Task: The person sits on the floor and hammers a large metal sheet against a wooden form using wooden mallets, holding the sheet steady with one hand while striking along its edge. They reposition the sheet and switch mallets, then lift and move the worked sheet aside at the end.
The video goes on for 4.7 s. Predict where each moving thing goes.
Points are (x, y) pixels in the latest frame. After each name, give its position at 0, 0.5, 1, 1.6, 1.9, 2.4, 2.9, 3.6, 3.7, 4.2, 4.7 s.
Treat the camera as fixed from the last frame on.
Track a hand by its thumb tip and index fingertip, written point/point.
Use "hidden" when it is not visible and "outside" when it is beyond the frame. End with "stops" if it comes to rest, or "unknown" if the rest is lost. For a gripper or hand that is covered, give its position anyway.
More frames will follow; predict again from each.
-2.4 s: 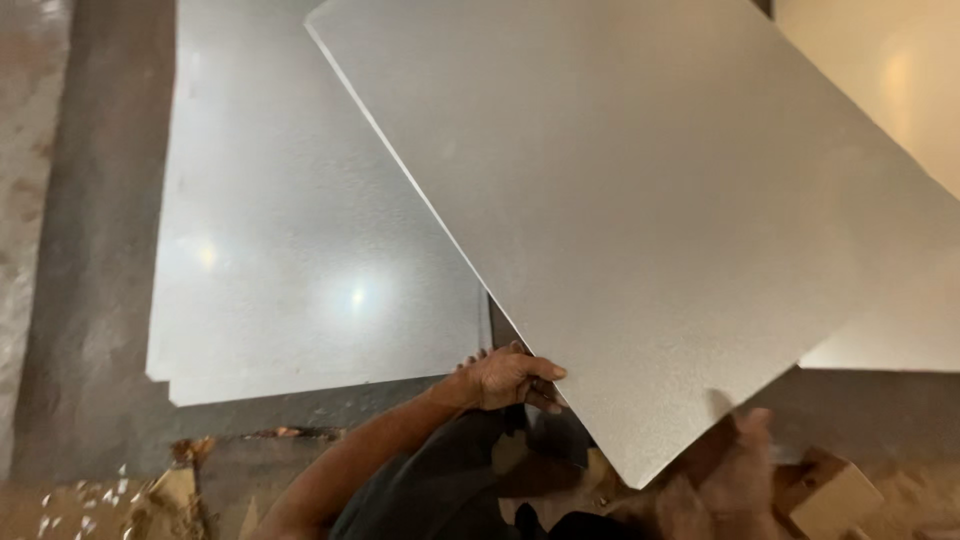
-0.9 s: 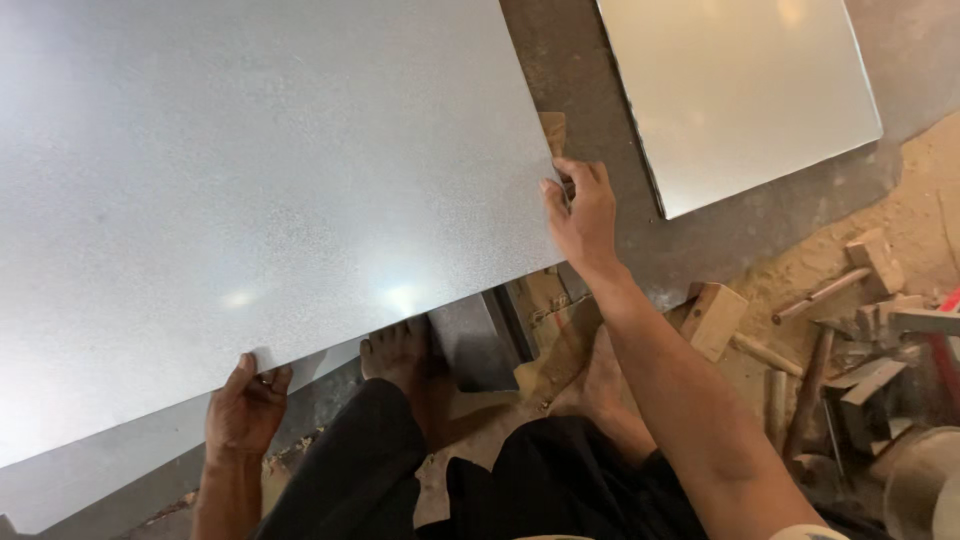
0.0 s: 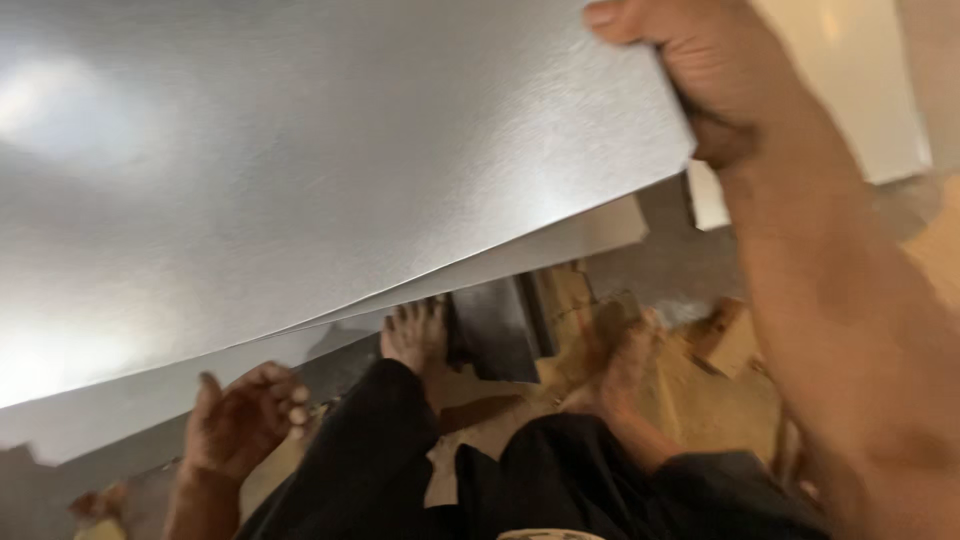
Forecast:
large galvanized metal sheet: (315, 135) (189, 178) (321, 157) (340, 149) (329, 138) (290, 139) (235, 149) (223, 131) (253, 121) (282, 150) (270, 158)
reddish wooden mallet with dark handle: (608, 129) (608, 129) (608, 129) (608, 129) (608, 129) (608, 129) (608, 129) (608, 129) (608, 129) (590, 145) (605, 276)
left hand: (201, 369)/(285, 374) (163, 362)/(183, 378) (271, 336)/(283, 341) (239, 338)/(260, 343) (241, 333)/(261, 340) (191, 342)/(221, 339) (128, 356)/(164, 347) (477, 218)/(497, 186) (482, 226)/(487, 202) stops

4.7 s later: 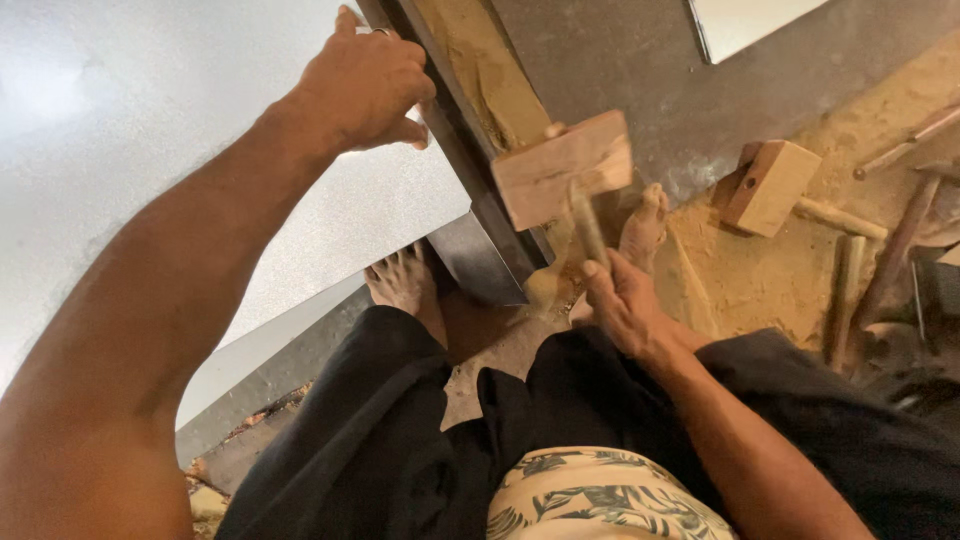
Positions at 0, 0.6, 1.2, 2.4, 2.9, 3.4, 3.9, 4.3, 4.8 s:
large galvanized metal sheet: (135, 150) (126, 146) (100, 122) (43, 143) (61, 129) (56, 121) (49, 88) (41, 78) (53, 114)
reddish wooden mallet with dark handle: (567, 177) (580, 104) (529, 170) outside outside outside outside outside outside
left hand: (419, 150)/(421, 121) (418, 151)/(417, 121) (415, 151)/(413, 117) outside outside outside outside outside outside
right hand: (585, 264)/(582, 274) (597, 221)/(605, 224) (606, 206)/(598, 237) outside outside outside outside outside outside

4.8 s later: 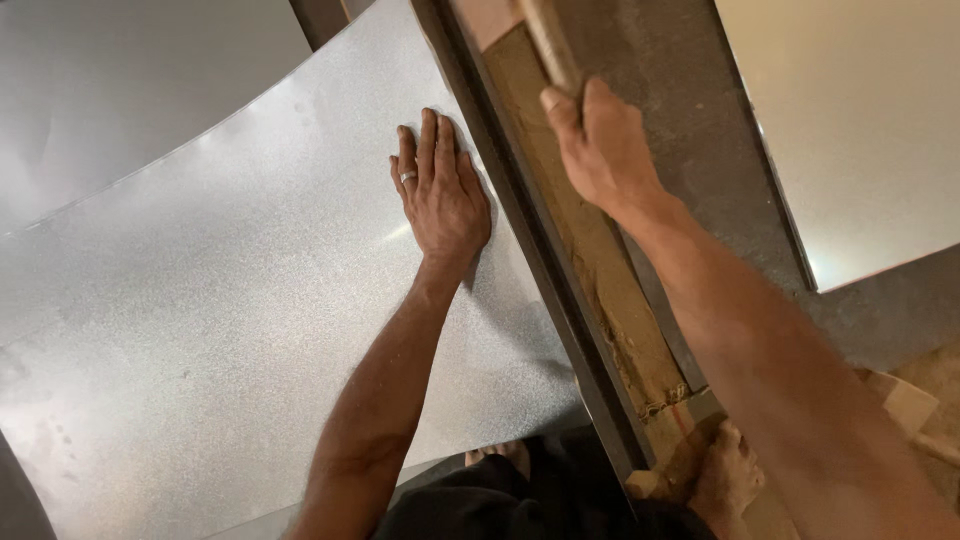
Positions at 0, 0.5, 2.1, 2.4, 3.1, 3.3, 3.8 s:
large galvanized metal sheet: (262, 307) (264, 299) hidden (297, 270) (268, 299) (271, 289) (275, 287)
reddish wooden mallet with dark handle: (525, 15) (523, 125) (640, 354) (621, 223) (573, 11) (617, 15) outside
right hand: (552, 95)/(563, 112) (575, 212)/(589, 221) (690, 446)/(706, 428) (646, 303)/(658, 308) (588, 91)/(565, 120) (576, 88)/(559, 119) (554, 85)/(538, 120)

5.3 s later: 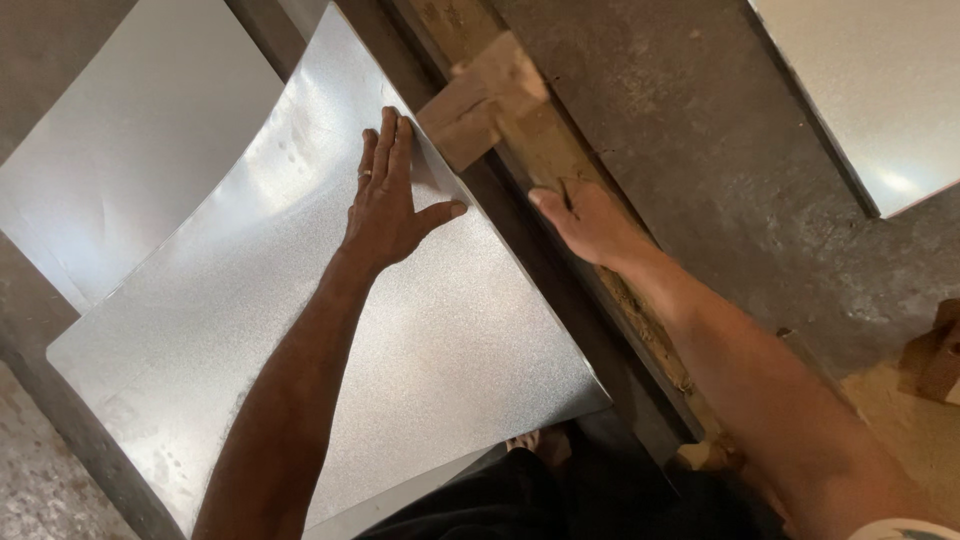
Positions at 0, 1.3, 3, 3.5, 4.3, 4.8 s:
large galvanized metal sheet: (300, 300) (310, 301) hidden hidden (350, 303) (333, 342)
reddish wooden mallet with dark handle: (487, 105) (622, 73) (906, 337) stops
light wooden mallet with cracked head: outside outside outside outside (959, 164) (718, 245)
left hand: (464, 214)/(401, 120) (460, 218)/(430, 134) unknown
right hand: (566, 166)/(560, 199) (635, 191)/(627, 218) outside outside (880, 324)/(834, 357) (749, 349)/(770, 348)

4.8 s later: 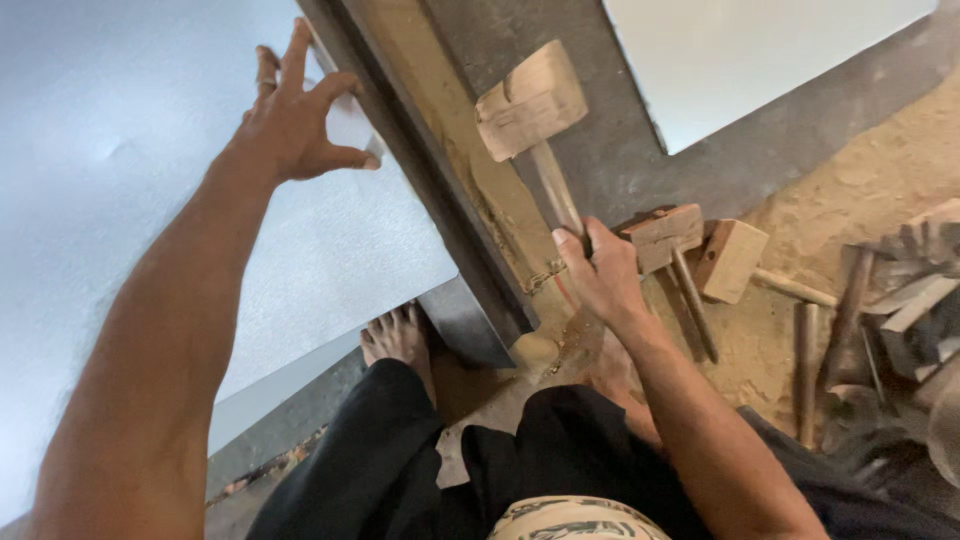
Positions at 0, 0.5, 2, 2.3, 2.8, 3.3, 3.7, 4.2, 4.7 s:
large galvanized metal sheet: (142, 210) (119, 218) (150, 188) (139, 203) (302, 229) (140, 212) (145, 208) (140, 208) (136, 211)
light wooden mallet with cracked head: (534, 110) (668, 80) (547, 114) (799, 117) (555, 176) (513, 183) (540, 200) (491, 231) (567, 144)
left hand: (370, 171)/(355, 84) (372, 172)/(353, 86) (368, 172)/(343, 73) (369, 172)/(349, 81) (380, 167)/(364, 80) (375, 194)/(359, 114) stops
right hand: (563, 233)/(580, 239) (581, 216)/(564, 238) (580, 219)/(571, 271) (628, 211)/(621, 233) (522, 265)/(536, 270) (544, 267)/(545, 274) (542, 285)/(536, 307) (532, 292)/(535, 320) (538, 230)/(530, 259)

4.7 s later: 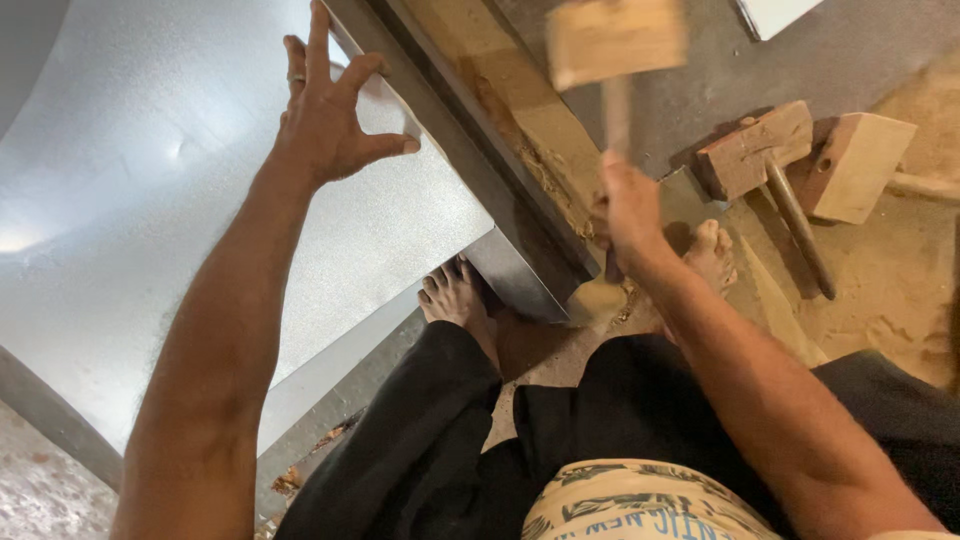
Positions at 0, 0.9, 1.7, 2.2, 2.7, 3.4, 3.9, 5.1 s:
large galvanized metal sheet: (195, 202) (183, 188) (193, 186) (192, 196) (192, 197) (180, 186) (179, 180) (216, 192)
light wooden mallet with cracked head: (617, 48) (514, 96) (494, 106) (553, 80) (705, 24) (431, 10) outside outside
left hand: (412, 150)/(386, 71) (418, 159)/(334, 20) (418, 158)/(335, 21) (418, 156)/(336, 20) (416, 158)/(340, 23) (420, 154)/(335, 18) (423, 151)/(335, 15) (343, 256)/(362, 265)
right hand: (594, 163)/(589, 198) (542, 159)/(546, 189) (572, 191)/(590, 168) (599, 198)/(600, 216) (622, 177)/(611, 194) (524, 105)/(528, 108) outside (555, 86)/(577, 97)

